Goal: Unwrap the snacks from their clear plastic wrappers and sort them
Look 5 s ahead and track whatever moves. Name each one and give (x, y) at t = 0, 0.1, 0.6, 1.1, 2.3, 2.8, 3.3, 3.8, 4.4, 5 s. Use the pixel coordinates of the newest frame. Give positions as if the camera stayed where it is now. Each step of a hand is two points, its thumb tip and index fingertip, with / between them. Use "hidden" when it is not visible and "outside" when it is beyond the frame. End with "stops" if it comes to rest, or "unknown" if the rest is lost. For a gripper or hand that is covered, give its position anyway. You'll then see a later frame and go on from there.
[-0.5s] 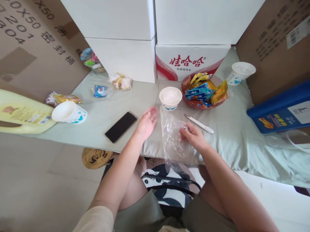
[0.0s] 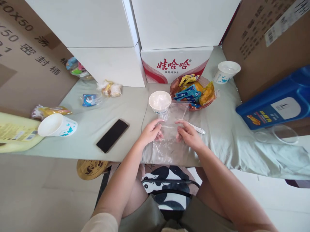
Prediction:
clear plastic wrap sheet: (170, 134) (170, 133) (171, 137) (171, 128) (181, 120) (154, 96) (163, 100) (162, 99) hidden hidden
left hand: (164, 125)/(165, 122) (163, 125)/(164, 123) (160, 119)/(161, 130) (167, 128)/(160, 112) (163, 126)/(158, 121) (152, 99)/(152, 96) (163, 100)/(163, 96) (156, 102)/(161, 97) (159, 106)/(163, 102) (164, 106)/(168, 105)
right hand: (176, 128)/(174, 125) (179, 127)/(177, 124) (191, 120)/(182, 135) (182, 128)/(189, 112) (185, 128)/(188, 129) (184, 123)/(181, 125) (185, 123)/(182, 124) (182, 123)/(180, 124) stops

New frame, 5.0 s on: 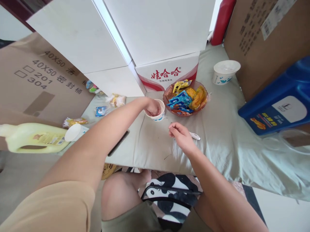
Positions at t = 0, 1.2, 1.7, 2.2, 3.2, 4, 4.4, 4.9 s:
red basket of snacks: (186, 98) (186, 98) (184, 98) (201, 105) (219, 59) hidden hidden hidden
clear plastic bowl: (93, 88) (93, 88) (93, 88) (93, 88) (93, 88) (93, 88) (93, 88) (92, 99)
pink wafer packet: hidden hidden hidden hidden hidden (96, 86) (96, 86) (93, 95)
light blue snack packet: (92, 85) (92, 85) (92, 85) (92, 85) (92, 85) (92, 85) (92, 85) (89, 94)
green and white snack packets: hidden hidden hidden hidden hidden (96, 92) (96, 92) (91, 101)
left hand: (157, 114)/(160, 113) (129, 118)/(130, 114) (178, 123)/(179, 116) (190, 125)/(194, 119) (167, 139)/(168, 139) (114, 130)/(121, 136) (105, 132)/(110, 137) (101, 133)/(104, 137)
right hand: (170, 129)/(169, 130) (165, 140)/(164, 139) (196, 111)/(203, 108) (205, 120)/(221, 113) (208, 80)/(211, 77) (120, 107)/(118, 105) (98, 105)/(94, 103) (92, 105)/(96, 105)

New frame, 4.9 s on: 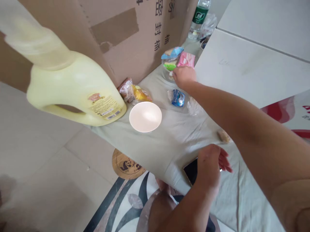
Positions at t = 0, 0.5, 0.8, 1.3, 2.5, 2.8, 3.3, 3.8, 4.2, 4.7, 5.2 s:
clear plastic snack wrapper: (235, 130) (235, 130) (235, 130) (235, 130) (266, 141) outside outside outside outside outside outside
small orange snack packet: (224, 136) (224, 136) (224, 136) (224, 136) (258, 139) outside (306, 184) (308, 182) (292, 168) (292, 195) (304, 208)
clear plastic bowl: (176, 64) (190, 74) (223, 79) hidden outside stops
pink wafer packet: (186, 61) (201, 91) (202, 101) stops
light blue snack packet: (172, 53) (178, 70) (181, 79) stops
green and white snack packets: (170, 66) (199, 77) (221, 86) (230, 93) stops
left hand: (219, 145)/(225, 158) (235, 163)/(243, 173) (263, 159)/(270, 171) (277, 163)/(278, 174) (275, 156)/(272, 169) outside outside/(294, 165) outside/(303, 170) outside/(277, 160) (291, 190)/(285, 185) (300, 188)/(285, 178)
right hand: (174, 75)/(175, 77) (214, 61)/(207, 69) (261, 73)/(246, 78) unknown

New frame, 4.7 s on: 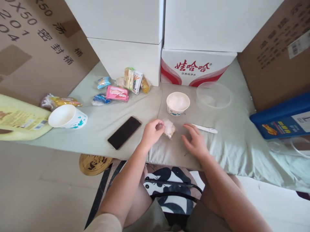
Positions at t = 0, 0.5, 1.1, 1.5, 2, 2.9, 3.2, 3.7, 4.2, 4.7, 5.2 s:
clear plastic snack wrapper: (169, 128) (175, 131) (181, 131) (182, 133) (186, 147) (186, 147) (186, 147) (178, 138) (184, 137) (184, 142) (183, 141)
small orange snack packet: (169, 130) (177, 134) (178, 131) (182, 131) (177, 137) (210, 111) (209, 95) (208, 101) stops
left hand: (165, 127)/(163, 125) (164, 123)/(163, 121) (156, 127)/(158, 123) (153, 132)/(152, 134) (167, 140)/(166, 133) (162, 132)/(167, 132) (160, 132)/(166, 131) (156, 126)/(161, 123) (175, 168)/(184, 163) (163, 150)/(165, 150) (162, 133)/(160, 133)
right hand: (184, 135)/(181, 125) (182, 137)/(179, 127) (204, 131)/(198, 128) (196, 141)/(191, 142) (190, 144)/(190, 130) (211, 119)/(213, 105) (209, 97)/(211, 93) (197, 163)/(189, 149) (192, 168)/(188, 151) (215, 154)/(211, 155) (213, 149)/(212, 149)

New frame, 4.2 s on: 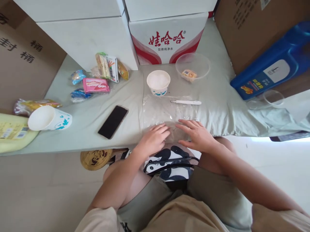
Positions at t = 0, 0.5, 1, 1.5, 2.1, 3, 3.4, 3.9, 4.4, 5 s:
clear plastic snack wrapper: (170, 115) (170, 119) (169, 118) (166, 120) (167, 128) (165, 122) (161, 123) (157, 118) (164, 123) (163, 116)
left hand: (165, 143)/(173, 138) (151, 130)/(154, 130) (146, 114)/(146, 116) (140, 114)/(141, 119) (143, 116)/(145, 108) (162, 116)/(160, 114) (155, 111)/(153, 111) (149, 105)/(147, 106) (158, 114)/(160, 111) (160, 110)/(157, 105)
right hand: (180, 140)/(175, 127) (196, 122)/(193, 124) (194, 118)/(195, 119) (188, 120)/(193, 108) (189, 139)/(179, 125) (167, 114)/(173, 114) (166, 115)/(166, 115) (171, 111)/(170, 107) (167, 109)/(165, 111) (169, 114)/(166, 110)

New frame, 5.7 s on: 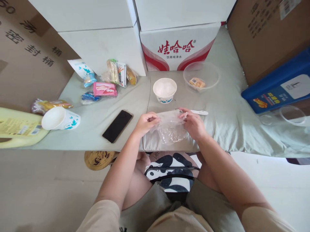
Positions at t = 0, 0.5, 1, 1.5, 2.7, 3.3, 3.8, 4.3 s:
clear plastic snack wrapper: (170, 126) (168, 126) (167, 116) (167, 117) hidden hidden hidden hidden
white paper cup with blue print: (165, 90) (165, 90) (165, 90) (165, 90) (165, 90) (165, 90) (165, 90) (224, 75)
left hand: (160, 119)/(158, 123) (161, 122)/(160, 110) (161, 118)/(161, 115) (154, 117)/(152, 111) (160, 120)/(160, 124) (160, 119)/(160, 123) (159, 117)/(159, 121) (171, 108)/(171, 113)
right hand: (184, 116)/(182, 119) (172, 120)/(178, 105) (173, 119)/(175, 119) (174, 117)/(179, 112) (164, 94)/(163, 92) (154, 89)/(156, 89) (172, 99)/(169, 91) (225, 88)/(224, 88)

